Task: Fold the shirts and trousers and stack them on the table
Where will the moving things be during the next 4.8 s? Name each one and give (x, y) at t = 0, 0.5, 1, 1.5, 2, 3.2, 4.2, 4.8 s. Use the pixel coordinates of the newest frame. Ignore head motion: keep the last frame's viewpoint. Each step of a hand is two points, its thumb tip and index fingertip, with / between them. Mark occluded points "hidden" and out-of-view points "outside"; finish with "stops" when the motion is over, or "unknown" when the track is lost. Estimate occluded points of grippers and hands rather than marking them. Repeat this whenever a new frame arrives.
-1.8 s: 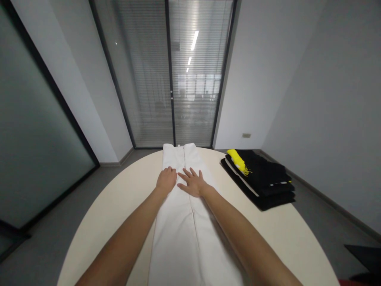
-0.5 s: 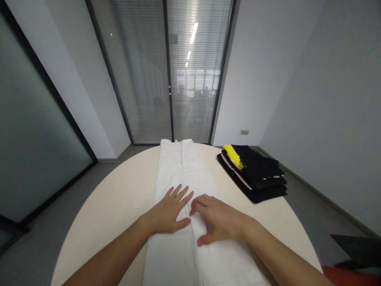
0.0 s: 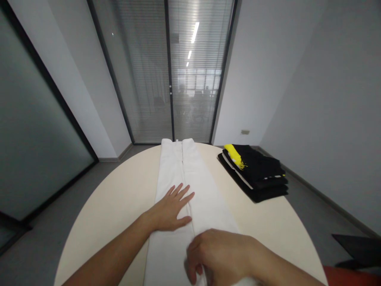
white garment: (187, 208) (186, 208) (186, 196) (186, 192) (186, 191) (186, 187) (187, 187) (188, 203)
left hand: (190, 222)/(194, 195) (185, 215)/(190, 206) (190, 219)/(188, 222) (186, 207)/(187, 208) (183, 202)/(183, 199) (165, 198)/(167, 186) (162, 205)/(151, 209) (156, 220)/(145, 221)
right hand: outside (202, 266)/(191, 255) (195, 212)/(191, 213) (229, 232)/(201, 196) (209, 195)/(202, 185) (211, 192)/(209, 184) (216, 200)/(227, 202) (217, 214)/(235, 221)

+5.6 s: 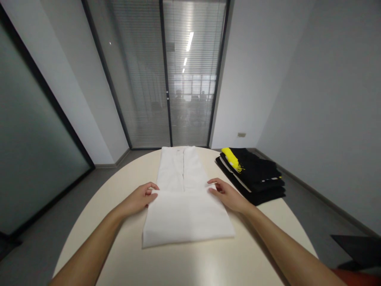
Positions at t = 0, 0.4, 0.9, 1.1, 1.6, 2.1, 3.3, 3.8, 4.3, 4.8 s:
white garment: (185, 199) (185, 200) (185, 200) (185, 200) (187, 219) (187, 218) (186, 210) (186, 214) (188, 223) (189, 226)
left hand: (160, 194)/(158, 192) (160, 199)/(161, 194) (156, 198)/(152, 201) (156, 201)/(149, 206) (155, 218)/(145, 219) (164, 219)/(165, 215) (160, 189)/(159, 186) (157, 197)/(155, 193) (153, 224)/(150, 218) (162, 194)/(162, 189)
right hand: (209, 188)/(209, 185) (210, 196)/(208, 189) (213, 194)/(218, 196) (213, 195)/(219, 200) (216, 214)/(223, 210) (205, 216)/(207, 212) (209, 190)/(209, 182) (211, 194)/(211, 188) (223, 222)/(223, 218) (214, 195)/(212, 193)

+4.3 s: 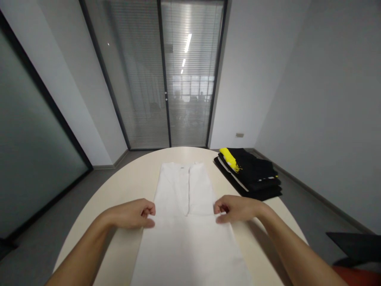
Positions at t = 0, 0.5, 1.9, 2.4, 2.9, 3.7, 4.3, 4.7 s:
white garment: (188, 226) (188, 228) (189, 233) (189, 234) (190, 238) stops
left hand: (152, 227)/(149, 221) (161, 196)/(161, 191) (159, 193)/(156, 193) (157, 207)/(159, 201) (156, 198)/(157, 193) (158, 196)/(160, 191) (160, 191)/(160, 187) (160, 193)/(161, 188)
right hand: (222, 224)/(222, 220) (213, 196)/(211, 194) (211, 190)/(209, 188) (215, 203)/(214, 200) (214, 193)/(214, 193) (213, 194)/(211, 194) (211, 188)/(210, 188) (210, 190)/(210, 188)

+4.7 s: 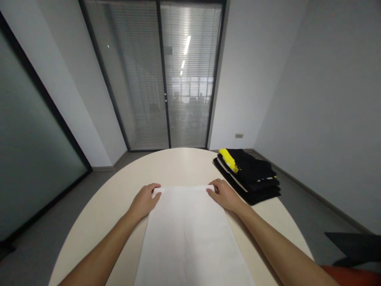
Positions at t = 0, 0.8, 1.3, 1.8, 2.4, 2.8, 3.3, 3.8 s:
left hand: (159, 192)/(160, 188) (166, 202)/(163, 202) (164, 208)/(178, 202) (164, 205)/(178, 200) (167, 214)/(177, 215) (167, 194)/(171, 191) (159, 193)/(161, 187) (157, 191)/(157, 186)
right hand: (209, 189)/(208, 187) (204, 198)/(202, 192) (205, 202)/(200, 197) (197, 212)/(194, 205) (192, 220)/(186, 214) (198, 199)/(191, 188) (211, 190)/(210, 184) (210, 186)/(210, 181)

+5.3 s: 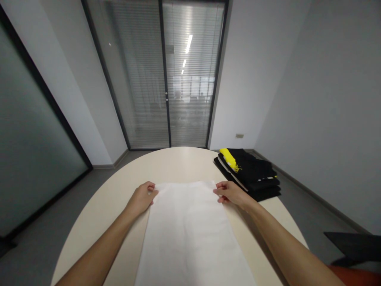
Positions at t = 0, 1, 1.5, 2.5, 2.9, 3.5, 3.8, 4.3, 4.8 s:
white garment: (189, 234) (190, 229) (191, 234) (191, 235) (188, 214) stops
left hand: (158, 190)/(156, 188) (161, 184)/(159, 184) (162, 191)/(155, 196) (163, 191)/(155, 196) (160, 184)/(155, 176) (157, 184)/(154, 187) (160, 185)/(158, 187) (159, 191)/(157, 191) (165, 192)/(167, 193)
right hand: (211, 191)/(216, 189) (212, 183)/(210, 178) (219, 207)/(218, 202) (215, 205)/(218, 201) (210, 188)/(209, 185) (209, 192)/(206, 188) (209, 195)/(207, 190) (216, 198)/(217, 194) (217, 206)/(218, 201)

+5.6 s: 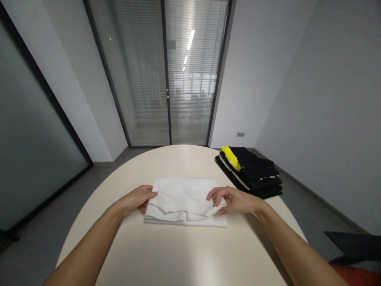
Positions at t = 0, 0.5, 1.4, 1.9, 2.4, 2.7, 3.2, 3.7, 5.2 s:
left hand: (162, 194)/(158, 197) (161, 198)/(152, 201) (161, 194)/(153, 198) (157, 191)/(150, 197) (158, 185)/(159, 178) (157, 184)/(160, 180) (157, 181)/(159, 179) (157, 184)/(157, 180) (158, 184)/(160, 182)
right hand: (219, 216)/(218, 210) (220, 220)/(214, 216) (222, 226)/(219, 218) (215, 206)/(212, 203) (215, 186)/(209, 180) (215, 191)/(210, 179) (211, 187)/(208, 180) (212, 181)/(209, 180) (208, 225)/(202, 219)

